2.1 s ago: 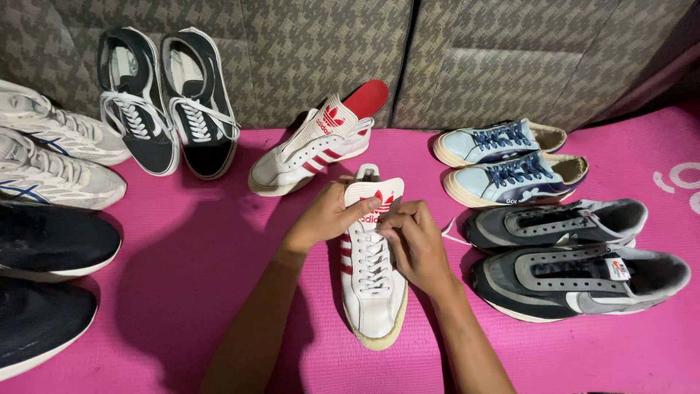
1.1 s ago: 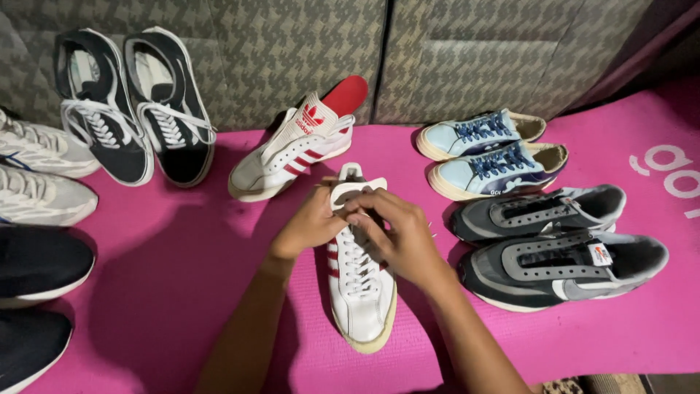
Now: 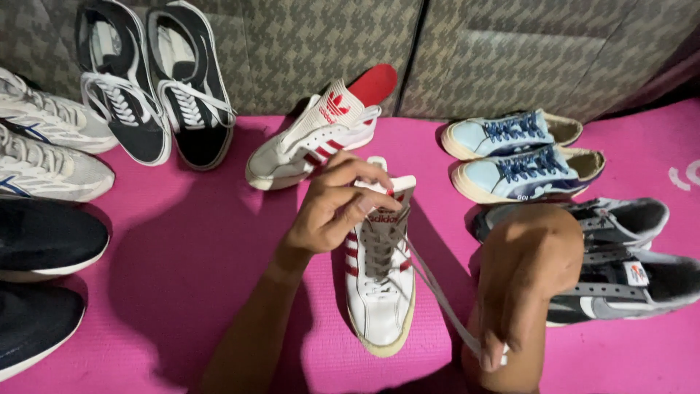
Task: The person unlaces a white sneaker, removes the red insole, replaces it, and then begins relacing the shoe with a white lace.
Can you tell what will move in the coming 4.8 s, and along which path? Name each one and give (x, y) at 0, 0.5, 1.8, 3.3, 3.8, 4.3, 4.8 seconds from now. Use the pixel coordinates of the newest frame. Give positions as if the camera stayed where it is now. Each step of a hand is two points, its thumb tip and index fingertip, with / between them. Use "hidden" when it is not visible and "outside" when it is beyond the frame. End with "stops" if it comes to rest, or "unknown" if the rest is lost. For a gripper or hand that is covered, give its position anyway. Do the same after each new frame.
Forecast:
white sneaker with red stripes: (380, 263) (381, 262) (384, 262) (378, 262) (393, 282) stops
white shoelace: (394, 250) (395, 249) (396, 237) (394, 240) (408, 257) (468, 381) (418, 321)
left hand: (369, 200)/(400, 203) (400, 230)/(390, 245) (376, 191)/(382, 182) (374, 191)/(383, 175) (395, 197)/(402, 170) (471, 356)/(504, 356) (302, 299)/(288, 291)
right hand: (548, 305)/(507, 335) (575, 329)/(578, 354) (680, 238)/outside (531, 283)/(525, 291) (655, 376)/(624, 375) outside (396, 303)/(376, 278)

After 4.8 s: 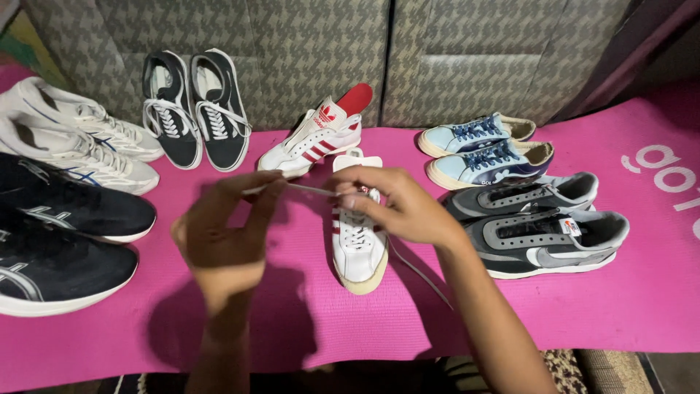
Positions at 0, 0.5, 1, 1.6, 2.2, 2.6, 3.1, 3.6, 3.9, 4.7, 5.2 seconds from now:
white shoelace: (352, 208) (355, 215) (369, 216) (365, 217) (362, 220) (361, 221) (360, 218) (362, 218) (362, 217) (355, 216) (355, 214)
left hand: (278, 184)/(269, 173) (315, 217)/(311, 211) (347, 241)/(356, 216) (368, 240)/(367, 232) (339, 213)/(341, 207) (332, 198)/(335, 198) (330, 194)/(331, 193) (330, 199)/(330, 194) (330, 199)/(331, 193) (334, 191)/(329, 191) (341, 191)/(334, 193)
right hand: (340, 201)/(330, 190) (389, 218)/(377, 204) (393, 222)/(383, 209) (382, 223)/(375, 212) (382, 238)/(373, 223) (382, 253)/(372, 232) (386, 244)/(373, 224) (395, 251)/(389, 238) (403, 244)/(395, 232) (360, 196)/(354, 188) (353, 193)/(348, 186)

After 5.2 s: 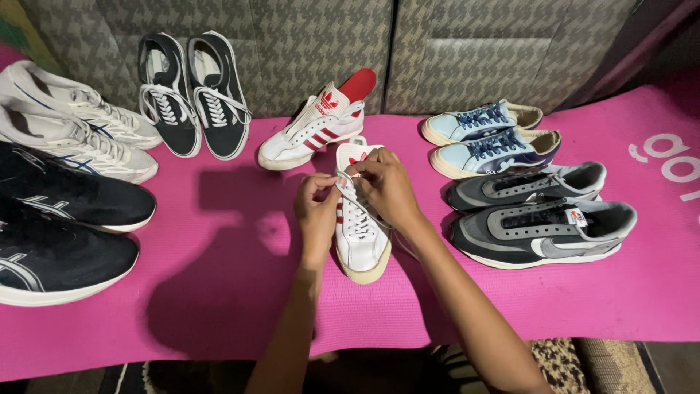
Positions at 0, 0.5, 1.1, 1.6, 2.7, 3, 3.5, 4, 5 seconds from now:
white sneaker with red stripes: (361, 212) (359, 211) (359, 213) (362, 212) (359, 211) (350, 204) stops
white shoelace: (358, 204) (357, 202) (357, 204) (371, 193) (361, 200) (349, 192) stops
left hand: (344, 180)/(337, 182) (344, 179)/(338, 179) (344, 182)/(344, 170) (344, 184)/(346, 172) (346, 150)/(350, 151) (345, 137)/(348, 141) (335, 138)/(342, 143) (328, 140)/(332, 122) (191, 134)/(209, 120)
right hand: (356, 182)/(351, 175) (352, 181)/(347, 176) (363, 184)/(362, 177) (492, 158)/(491, 156) (375, 174)/(372, 168) (373, 165)/(370, 164) (374, 164)/(375, 164) (392, 161)/(390, 150) (381, 201)/(379, 195)

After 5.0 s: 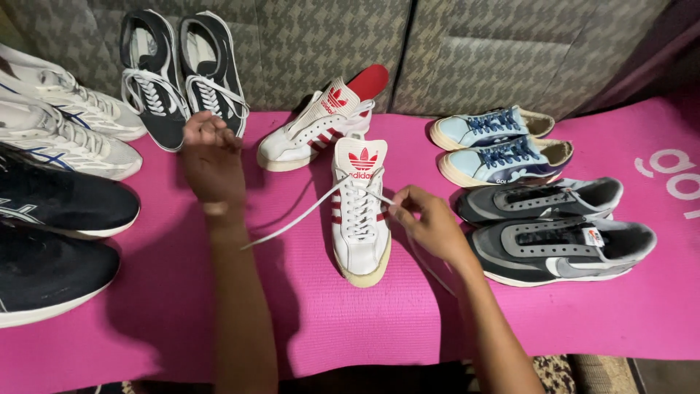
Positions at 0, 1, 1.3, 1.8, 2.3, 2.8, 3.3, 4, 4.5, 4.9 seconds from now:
white shoelace: (361, 197) (372, 202) (374, 200) (465, 214) (504, 224) (398, 202) (351, 193) (358, 191) stops
left hand: (185, 131)/(205, 116) (364, 192)/(376, 184) (378, 189)/(381, 188) (459, 215)/(459, 211) (494, 232)/(494, 230) (406, 204)/(405, 209) (309, 201)/(313, 204) (354, 167)/(361, 163) (367, 171)/(373, 169) (369, 176)/(366, 175)
right hand: (394, 212)/(392, 206) (503, 213)/(497, 212) (519, 213)/(510, 210) (528, 218)/(520, 212) (520, 228)/(536, 198) (506, 189)/(494, 183) (395, 171)/(392, 167) (390, 178)/(393, 173) (386, 181)/(388, 176) (379, 179)/(382, 173)

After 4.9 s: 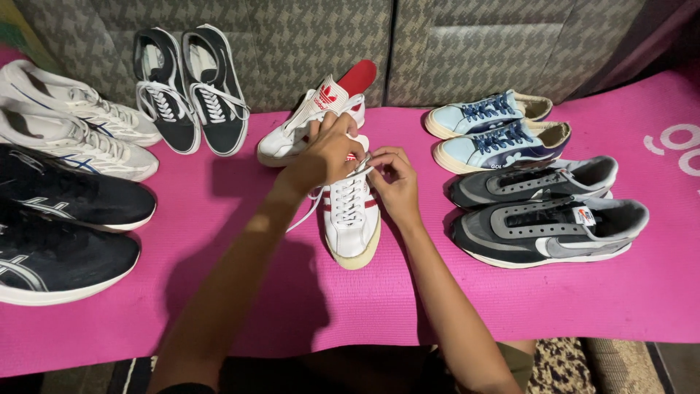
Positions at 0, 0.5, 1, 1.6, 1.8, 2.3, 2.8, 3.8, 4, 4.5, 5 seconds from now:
white shoelace: (349, 186) (346, 186) (347, 185) (344, 183) (342, 177) (339, 176) (344, 187) (349, 192) (348, 186) (348, 175) (357, 174)
left hand: (357, 167)/(355, 166) (354, 163)/(357, 162) (353, 165)/(357, 164) (340, 142)/(340, 142) (273, 121)/(277, 121) (215, 137)/(214, 141) (330, 176)/(322, 164) (337, 192)/(336, 184) (328, 178)/(330, 173) (334, 120)/(318, 82) (376, 260)/(332, 200)
right hand: (366, 170)/(369, 163) (362, 176)/(366, 168) (366, 176)/(369, 167) (370, 173)/(367, 156) (368, 172)/(366, 159) (368, 170)/(363, 158) (370, 169)/(362, 157) (368, 155)/(377, 150) (368, 160)/(375, 147) (353, 146)/(358, 146) (352, 117)/(360, 129)

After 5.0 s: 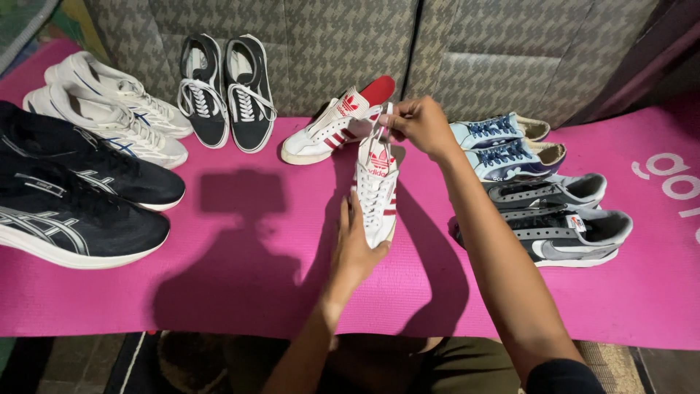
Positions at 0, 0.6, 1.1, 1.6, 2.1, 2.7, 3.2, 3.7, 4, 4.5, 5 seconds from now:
white sneaker with red stripes: (375, 197) (381, 216) stops
white shoelace: (375, 170) (380, 188) (373, 188) (375, 199) (375, 206) (376, 204) (383, 198) (379, 206) stops
left hand: (388, 247)/(351, 191) (397, 250)/(357, 204) (361, 169)/(359, 163) (359, 169)/(361, 161) (370, 178)/(374, 163) (373, 131)/(378, 124) (400, 166)/(401, 155) (399, 163)/(397, 162) (395, 159)/(394, 159) stops
right hand: (377, 118)/(383, 129) (374, 131)/(375, 130) (369, 149)/(372, 146) (380, 174)/(403, 170) (383, 174)/(405, 171) (393, 155)/(401, 158) (436, 134)/(433, 135) (416, 170)/(415, 150) (399, 190)/(401, 174) (394, 194)/(397, 179) (403, 184)/(403, 183)

